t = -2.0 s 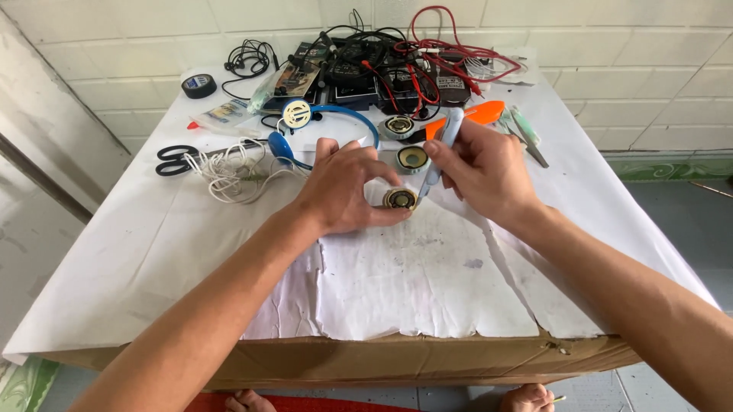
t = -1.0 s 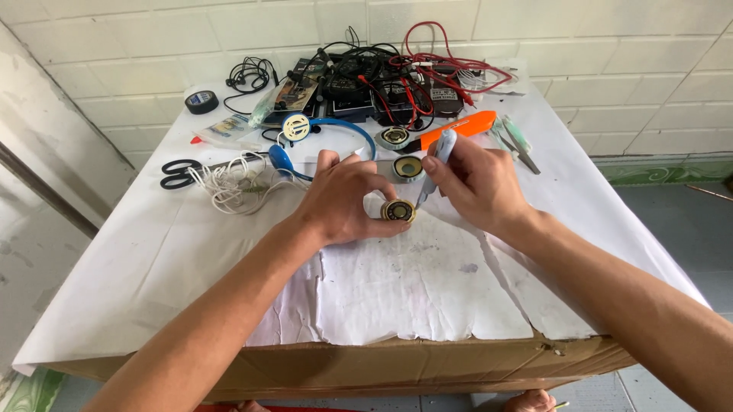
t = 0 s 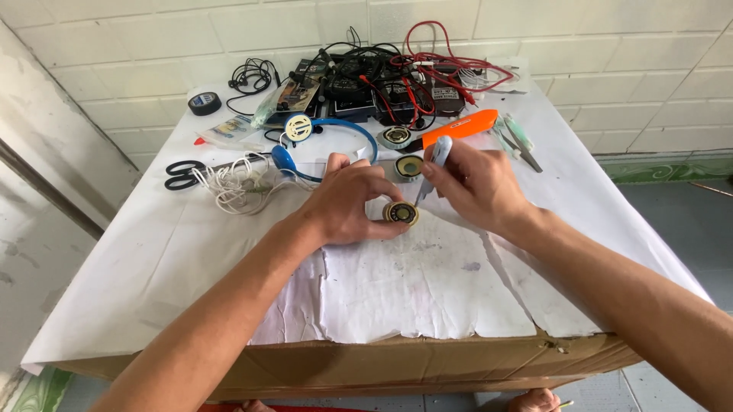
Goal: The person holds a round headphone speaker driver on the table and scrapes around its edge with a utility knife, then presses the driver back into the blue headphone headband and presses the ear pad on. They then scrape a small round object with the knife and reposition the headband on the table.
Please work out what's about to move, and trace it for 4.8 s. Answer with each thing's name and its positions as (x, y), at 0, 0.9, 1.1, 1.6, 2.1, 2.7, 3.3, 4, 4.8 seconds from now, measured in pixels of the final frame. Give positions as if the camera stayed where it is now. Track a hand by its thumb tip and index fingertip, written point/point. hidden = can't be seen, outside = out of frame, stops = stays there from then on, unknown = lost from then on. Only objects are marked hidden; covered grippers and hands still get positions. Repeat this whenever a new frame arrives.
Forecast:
light blue utility knife: (431, 175) (425, 181) (432, 173) (427, 183) (433, 173) (435, 171) (432, 174) (504, 204) (452, 216)
left hand: (406, 230)/(399, 211) (406, 226)/(394, 204) (404, 235)/(404, 207) (411, 231)/(391, 209) (403, 238)/(404, 211) (401, 238)/(408, 212) (403, 240)/(406, 212) (384, 224)/(402, 191) (398, 239)/(393, 217)
right hand: (427, 165)/(434, 176) (422, 167)/(426, 176) (431, 159)/(433, 166) (423, 172)/(425, 179) (430, 165)/(429, 169) (432, 166)/(432, 170) (430, 162)/(432, 173) (509, 204)/(496, 196) (462, 226)/(447, 211)

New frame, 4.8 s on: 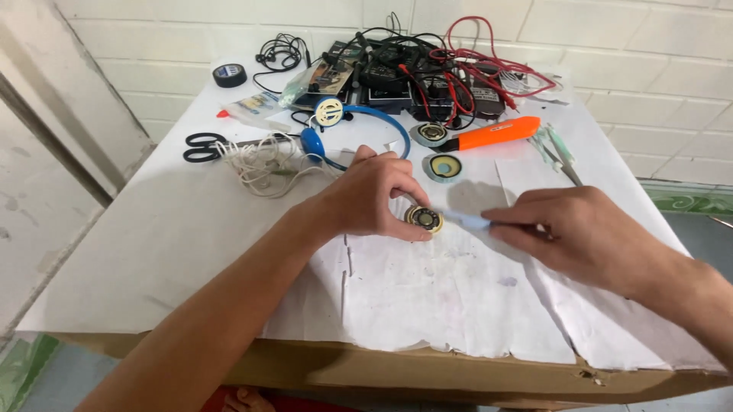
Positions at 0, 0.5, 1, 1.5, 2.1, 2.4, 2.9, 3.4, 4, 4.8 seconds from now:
right hand: (498, 237)/(482, 219) (489, 230)/(479, 211) (486, 240)/(476, 226) (484, 241)/(475, 225) (486, 241)/(470, 220) (486, 232)/(475, 218) (495, 225)/(484, 213) (492, 223)/(484, 205) (487, 229)/(479, 214) (484, 235)/(473, 217)

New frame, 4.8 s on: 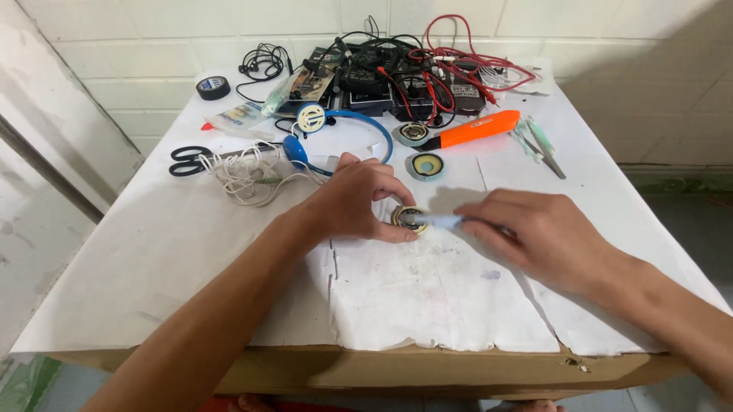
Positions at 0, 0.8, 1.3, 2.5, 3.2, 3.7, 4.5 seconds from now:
light blue utility knife: (460, 223) (473, 202) (472, 213) (474, 208) (459, 213) stops
left hand: (413, 242)/(410, 217) (412, 240)/(409, 216) (414, 242)/(408, 218) (422, 247)/(397, 206) (415, 237)/(409, 210) (417, 237)/(407, 217) (417, 239)/(407, 209)
right hand: (466, 231)/(456, 214) (486, 205)/(480, 194) (483, 223)/(469, 209) (489, 207)/(478, 199) (457, 212)/(456, 206) (469, 216)/(463, 207) (460, 209)/(462, 200)

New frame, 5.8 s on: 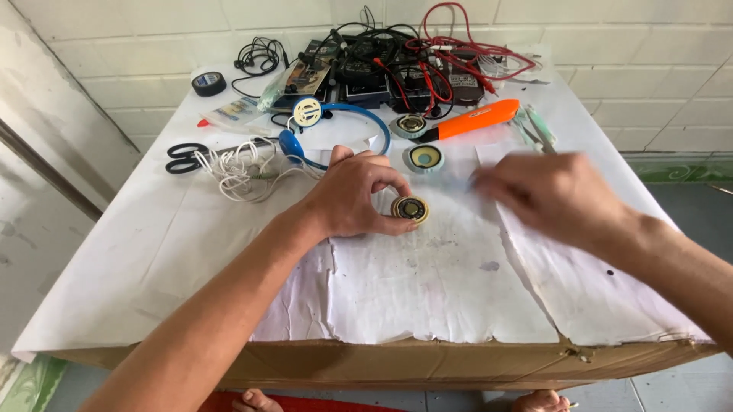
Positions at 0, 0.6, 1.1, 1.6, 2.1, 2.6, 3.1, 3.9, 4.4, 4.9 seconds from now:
light blue utility knife: (475, 183) (488, 174) (466, 206) (467, 203) (465, 207) (468, 199) (467, 199) (473, 182) hidden hidden
left hand: (412, 231)/(403, 206) (412, 228)/(404, 197) (411, 228)/(405, 199) (410, 229)/(406, 199) (413, 227)/(408, 199) (413, 229)/(406, 200) (414, 232)/(405, 206) (236, 397)/(245, 386) (259, 399)/(260, 399) (291, 336)/(281, 308)
right hand: (481, 190)/(481, 188) (487, 176)/(487, 169) (467, 202)/(463, 197) (473, 202)/(468, 194) (470, 208)/(467, 198) (475, 198)/(472, 192) (472, 205)/(472, 197) (500, 187)/(493, 176) (382, 381)/(370, 381) (488, 334)/(497, 370)

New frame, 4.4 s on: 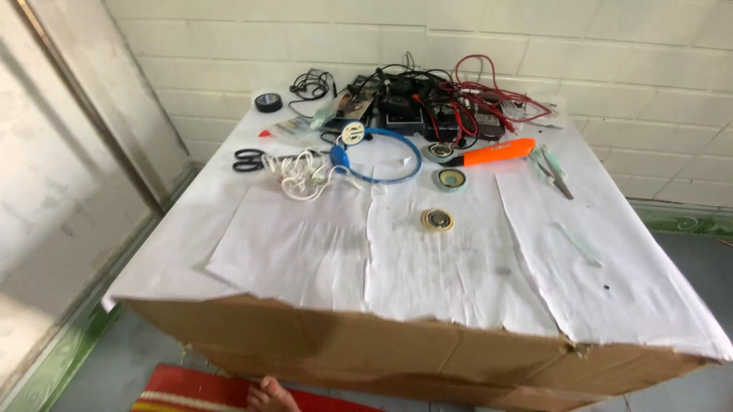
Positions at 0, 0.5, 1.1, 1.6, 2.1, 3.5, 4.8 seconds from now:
light blue utility knife: hidden hidden (506, 214) (483, 203) (485, 198) (487, 200) (518, 199)
round gold-rimmed speaker driver: (436, 220) (436, 220) (436, 220) (446, 201) (445, 202) (449, 209) (493, 146)
round light blue speaker housing: (450, 179) (450, 179) (450, 179) (450, 179) (450, 179) (450, 179) (459, 165)
left hand: (263, 383)/(263, 383) (312, 316)/(306, 289) (442, 235)/(448, 186) (446, 226)/(444, 197) (444, 225)/(444, 195) (443, 230)/(449, 201) (455, 165)/(449, 159)
right hand: (384, 377)/(373, 374) (492, 333)/(497, 367) (518, 214)/(501, 201) (491, 207)/(480, 197) (497, 196)/(492, 189) (497, 201)/(492, 202) (503, 151)/(497, 148)

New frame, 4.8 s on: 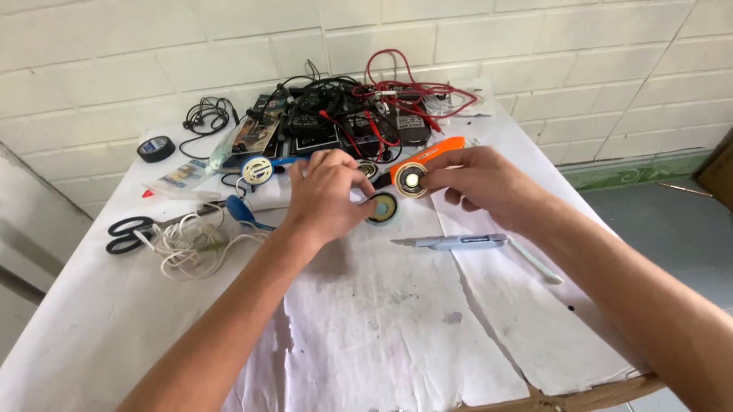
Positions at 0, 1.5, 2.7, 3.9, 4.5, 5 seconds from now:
round gold-rimmed speaker driver: (412, 180) (397, 172) (394, 183) (406, 176) (409, 158) (407, 170)
round light blue speaker housing: (381, 207) (382, 170) (388, 172) (404, 172) (406, 157) (403, 172)
left hand: (379, 205)/(371, 199) (387, 191)/(385, 155) (381, 187)/(390, 151) (390, 187)/(391, 156) (395, 176)/(395, 145) (400, 186)/(395, 156)
right hand: (424, 182)/(419, 177) (415, 176)/(410, 154) (400, 195)/(396, 150) (402, 199)/(395, 138) (405, 167)/(403, 176) (400, 177)/(399, 162)

